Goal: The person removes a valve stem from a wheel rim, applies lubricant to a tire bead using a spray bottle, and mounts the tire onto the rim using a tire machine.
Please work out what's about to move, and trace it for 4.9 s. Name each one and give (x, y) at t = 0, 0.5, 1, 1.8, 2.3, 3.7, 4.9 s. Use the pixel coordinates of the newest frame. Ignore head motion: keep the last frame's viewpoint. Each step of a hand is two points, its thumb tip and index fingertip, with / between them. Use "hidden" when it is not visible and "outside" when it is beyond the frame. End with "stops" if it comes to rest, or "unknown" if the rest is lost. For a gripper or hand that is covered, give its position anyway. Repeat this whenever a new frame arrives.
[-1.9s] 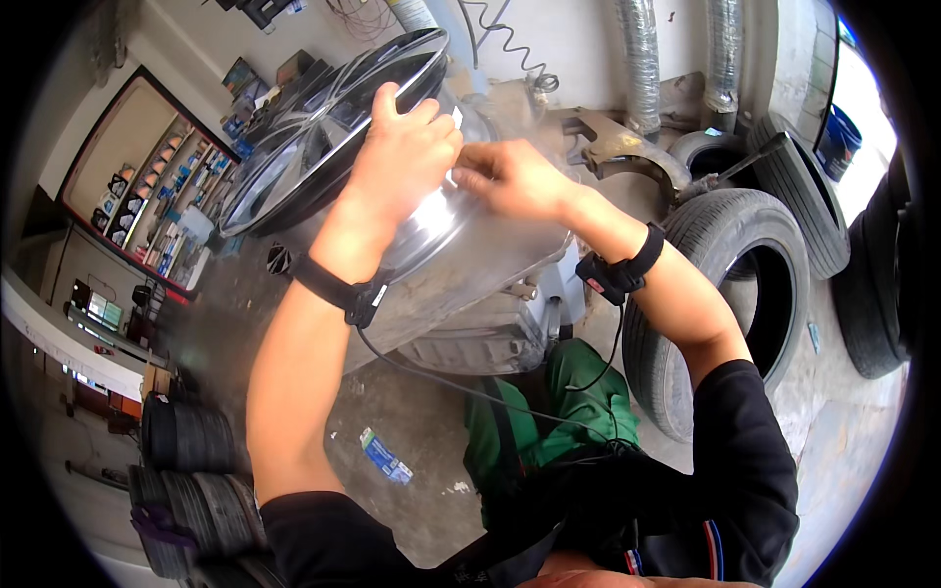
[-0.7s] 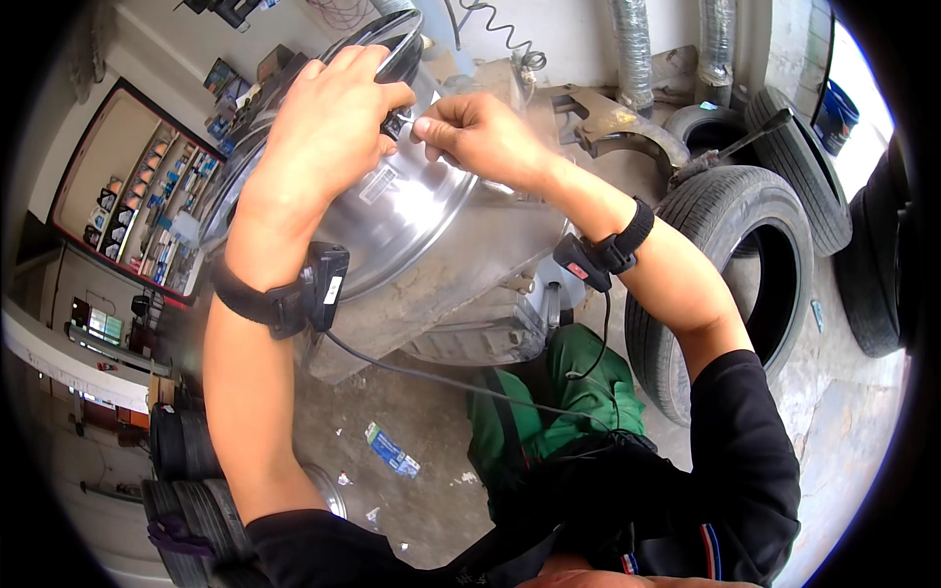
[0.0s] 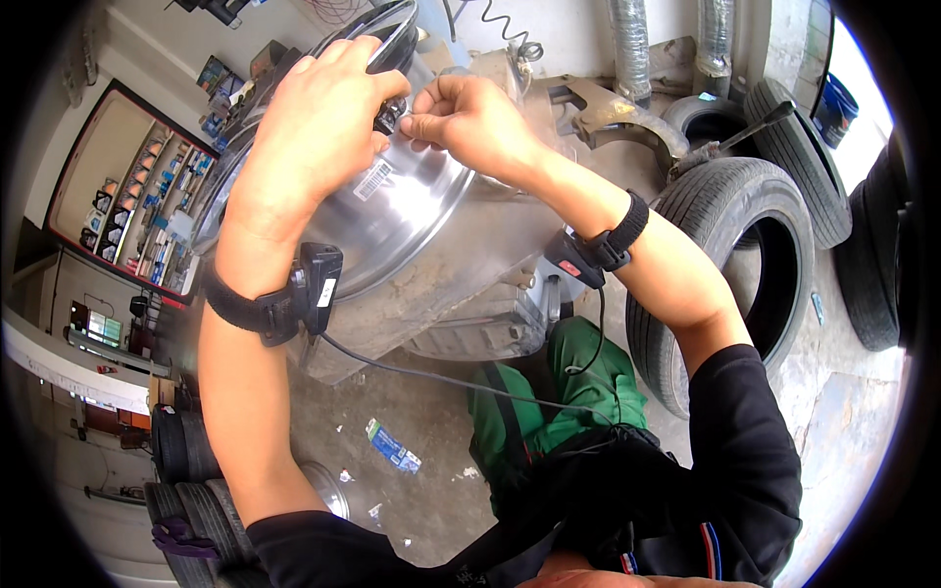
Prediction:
thin metal hex key: (404, 118) (405, 108) (425, 115) (403, 113) (401, 112) (400, 111) (443, 129)
left hand: (375, 137)/(398, 83) (373, 124)/(388, 87) (376, 126)/(389, 89) (386, 132)/(402, 86) (388, 131)/(402, 87) (387, 131)/(402, 85) (390, 102)/(403, 62)
right hand: (408, 121)/(417, 124) (412, 105)/(415, 116) (424, 111)/(415, 117) (415, 119)/(414, 126) (412, 112)/(403, 132) (400, 122)/(411, 125) (441, 112)/(426, 122)

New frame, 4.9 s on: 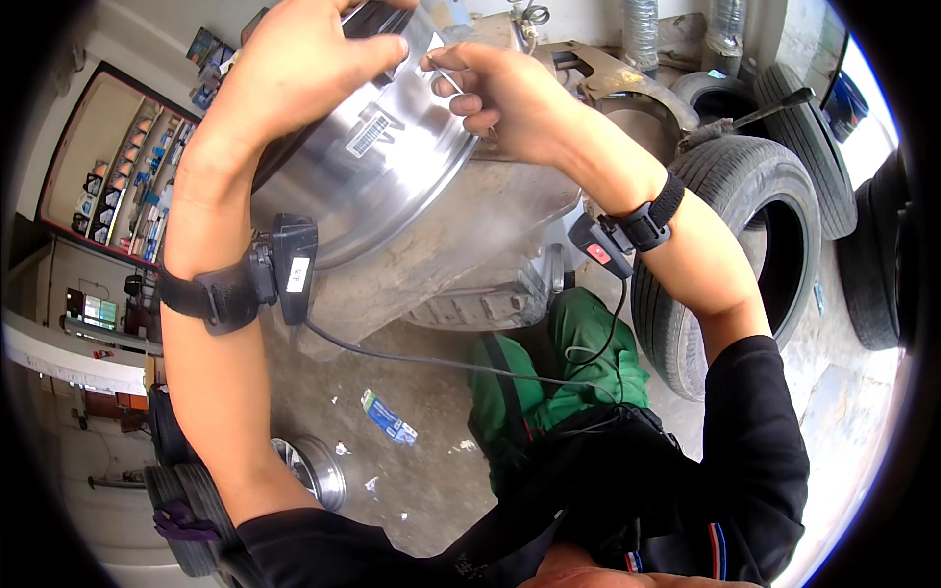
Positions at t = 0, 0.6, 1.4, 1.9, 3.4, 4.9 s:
silver and black alloy wheel rim: (350, 140) (341, 156) (329, 138) (334, 133) (361, 129) (321, 119)
black tire pressure sensor: (385, 73) (385, 73) (387, 55) (429, 70) (519, 196) (519, 196)
left hand: (390, 46)/(405, 6) (354, 7)/(362, 1) outside/(353, 2) outside/(343, 8) (317, 1)/(333, 11) (264, 45)/(210, 52)
right hand: (446, 61)/(430, 73) (500, 188)/(496, 179) (355, 93)/(419, 36) (415, 107)/(443, 46) (563, 60)/(572, 61) (484, 58)/(483, 56)

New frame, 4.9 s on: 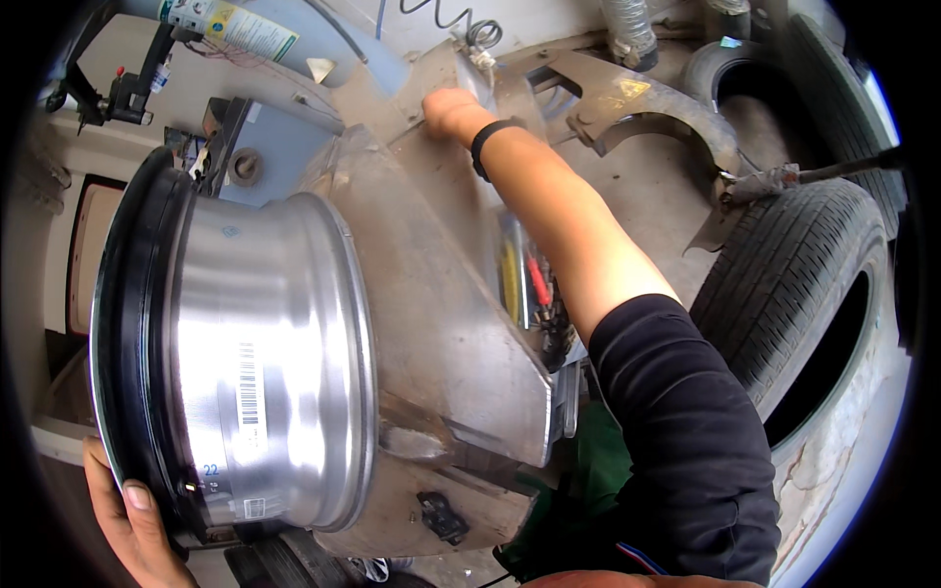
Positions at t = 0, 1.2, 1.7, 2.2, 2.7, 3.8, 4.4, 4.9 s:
silver and black alloy wheel rim: (235, 360) (246, 365) (232, 423) (208, 439) stops
black tire pressure sensor: hidden hidden (222, 342) (249, 511) (284, 507) (344, 542) (333, 501) (323, 483)
left hand: (119, 474)/(95, 422) (118, 453)/(138, 474) (130, 468)/(135, 454) (269, 544)/(207, 535) (308, 534)/(258, 521) (361, 547)/(340, 538) (335, 509)/(339, 487) (316, 494)/(311, 471)
right hand: (434, 123)/(435, 117) (444, 87)/(461, 89) (223, 322)/(221, 300) (244, 524)/(247, 492) (288, 505)/(299, 467) (381, 559)/(363, 543) (351, 524)/(343, 485) (360, 550)/(336, 512)

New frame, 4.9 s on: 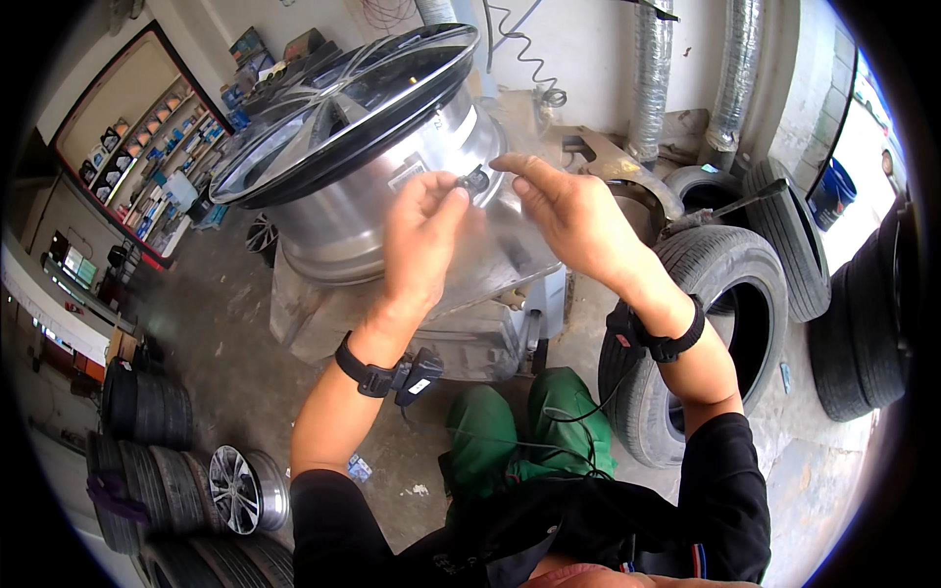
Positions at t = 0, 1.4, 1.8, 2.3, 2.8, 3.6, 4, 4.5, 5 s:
black tire pressure sensor: (473, 184) (478, 173) (466, 157) (446, 128) stops
thin metal hex key: hidden (484, 202) (481, 198) (463, 146) (454, 139) stops
left hand: (462, 190)/(462, 181) (469, 186)/(464, 173) (464, 165)/(450, 151) (452, 151)/(441, 131) (446, 151)/(444, 127) (441, 149)/(439, 124) (377, 131)/(370, 102) (391, 129)/(378, 103) (403, 145)/(382, 95)
right hand: (521, 186)/(511, 170) (491, 188)/(493, 187) (484, 178)/(482, 179) (467, 149)/(464, 156) (463, 145)/(462, 152) (461, 145)/(457, 150) (454, 144)/(453, 152) (460, 145)/(460, 154) (463, 143)/(456, 160)

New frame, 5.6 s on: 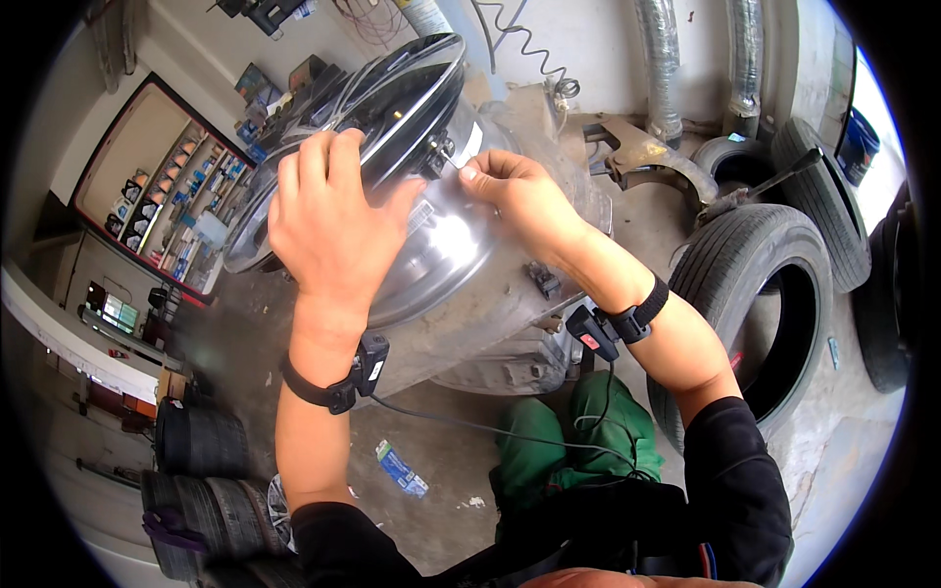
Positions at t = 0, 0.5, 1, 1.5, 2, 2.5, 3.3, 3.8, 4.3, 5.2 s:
thin metal hex key: (453, 165) (454, 162) (452, 167) (450, 166) (448, 170) (448, 167) (448, 165) (449, 164) (465, 169) (483, 195)
left hand: (401, 186)/(358, 138) (417, 184)/(397, 99) (415, 174)/(398, 104) (431, 170)/(400, 101) (426, 161)/(400, 102) (427, 159)/(402, 99) (429, 159)/(404, 100) (431, 159)/(403, 97) (443, 171)/(456, 162) (459, 207)/(474, 184)
right hand: (463, 166)/(461, 188) (465, 163)/(463, 194) (467, 175)/(466, 190) (466, 172)/(468, 192) (463, 181)/(464, 185) (464, 175)/(463, 194) (459, 178)/(458, 197) (463, 169)/(462, 190) (459, 174)/(462, 191) (487, 201)/(490, 211)

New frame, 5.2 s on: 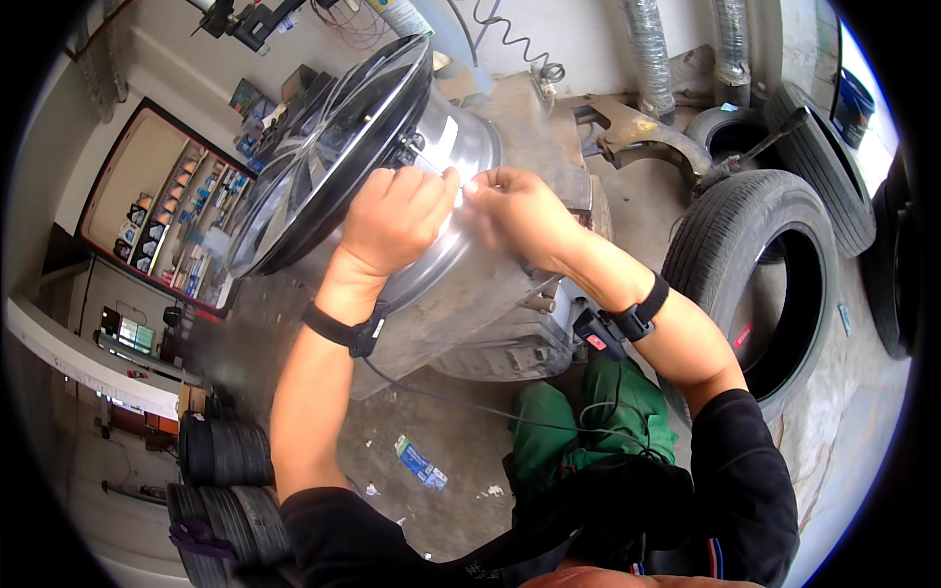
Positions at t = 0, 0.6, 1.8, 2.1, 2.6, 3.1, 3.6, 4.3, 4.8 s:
thin metal hex key: (462, 184) (470, 189) (427, 155) (428, 153) (431, 151) (464, 194) (470, 183) (469, 183) (480, 159)
left hand: (440, 197)/(452, 174) (441, 191)/(451, 165) (427, 179)/(442, 146) (427, 177)/(443, 143) (428, 177)/(441, 143) (435, 183)/(446, 151) (442, 182)/(448, 155) (440, 183)/(450, 152) (454, 171)/(449, 159)
right hand: (466, 189)/(471, 199) (471, 196)/(486, 196) (484, 173)/(487, 195) (479, 187)/(502, 189) (482, 187)/(498, 187) (470, 188)/(483, 214) (481, 180)/(492, 195) (484, 171)/(481, 199) (498, 147)/(517, 157)

